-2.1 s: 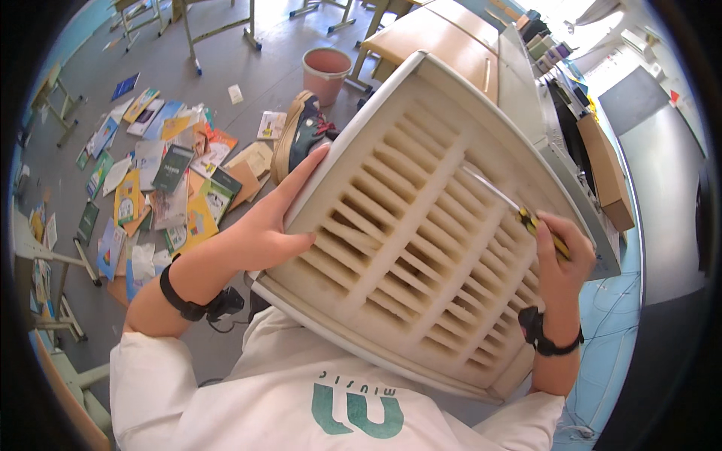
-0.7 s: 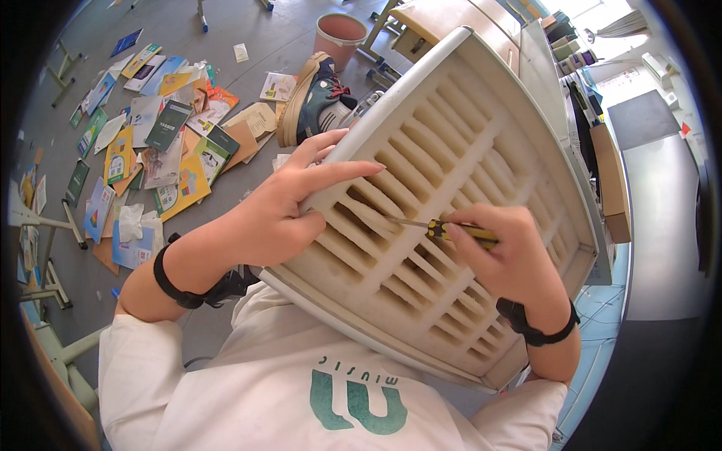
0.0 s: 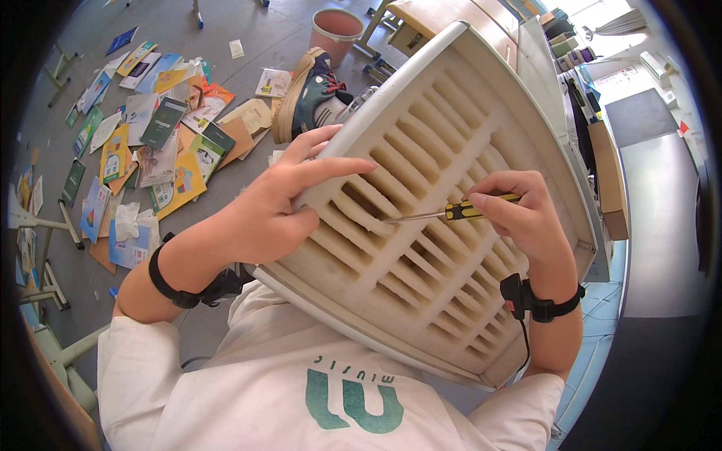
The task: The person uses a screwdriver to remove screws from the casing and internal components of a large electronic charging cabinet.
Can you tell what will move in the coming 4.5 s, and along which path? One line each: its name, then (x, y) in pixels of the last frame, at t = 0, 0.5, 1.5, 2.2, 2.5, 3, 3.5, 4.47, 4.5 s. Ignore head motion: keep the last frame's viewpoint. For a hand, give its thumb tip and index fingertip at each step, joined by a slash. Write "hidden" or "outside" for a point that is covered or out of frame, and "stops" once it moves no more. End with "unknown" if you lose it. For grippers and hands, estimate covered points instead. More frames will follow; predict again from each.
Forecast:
aluminium case with slotted foam insert: (431, 211) (428, 209) (456, 216) (454, 214) (460, 218) (401, 171) (377, 115) (426, 78) (431, 74)
yellow and black screwdriver: (453, 211) (469, 215) (552, 251) (519, 285) (509, 295) (496, 306) (518, 181) (574, 191) (581, 185)
left hand: (299, 211)/(373, 173) (297, 212)/(371, 172) (290, 212)/(316, 127) (288, 200)/(315, 135) (270, 207)/(302, 155) (178, 190)/(197, 148) (179, 209)/(190, 176) (209, 120)/(224, 94) (208, 114)/(222, 90)
right hand: (475, 200)/(471, 205) (492, 207)/(489, 210) (548, 282)/(550, 265) (503, 353)/(513, 347) (490, 360)/(501, 348) (451, 334)/(475, 324) (480, 227)/(504, 206) (537, 149)/(558, 171) (545, 142)/(566, 163)

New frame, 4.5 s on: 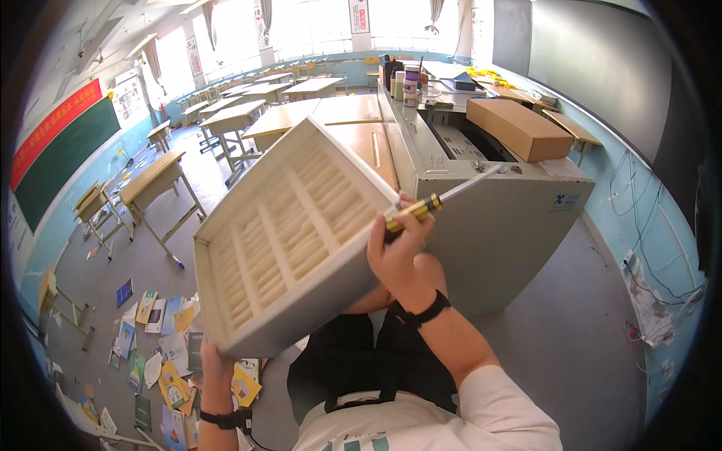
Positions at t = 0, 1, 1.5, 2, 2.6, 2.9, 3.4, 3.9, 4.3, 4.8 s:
aluminium case with slotted foam insert: (299, 242) (311, 164) (327, 159) stops
yellow and black screwdriver: (429, 205) (444, 202) (476, 135) (424, 141) (417, 142) stops
left hand: (216, 336)/(216, 319) (320, 230)/(301, 181) (311, 201)/(282, 159) (326, 192)/(298, 159) (326, 189)/(299, 156) (305, 217)/(287, 182) (306, 295)/(297, 282) stops
right hand: (374, 218)/(395, 213) (455, 234)/(452, 221) (490, 142)/(490, 137) (429, 154)/(436, 154) (433, 140)/(443, 137) (463, 163)/(469, 145) (427, 165)/(434, 153) (438, 145)/(431, 159) (439, 148)/(431, 163) (443, 153)/(431, 167)

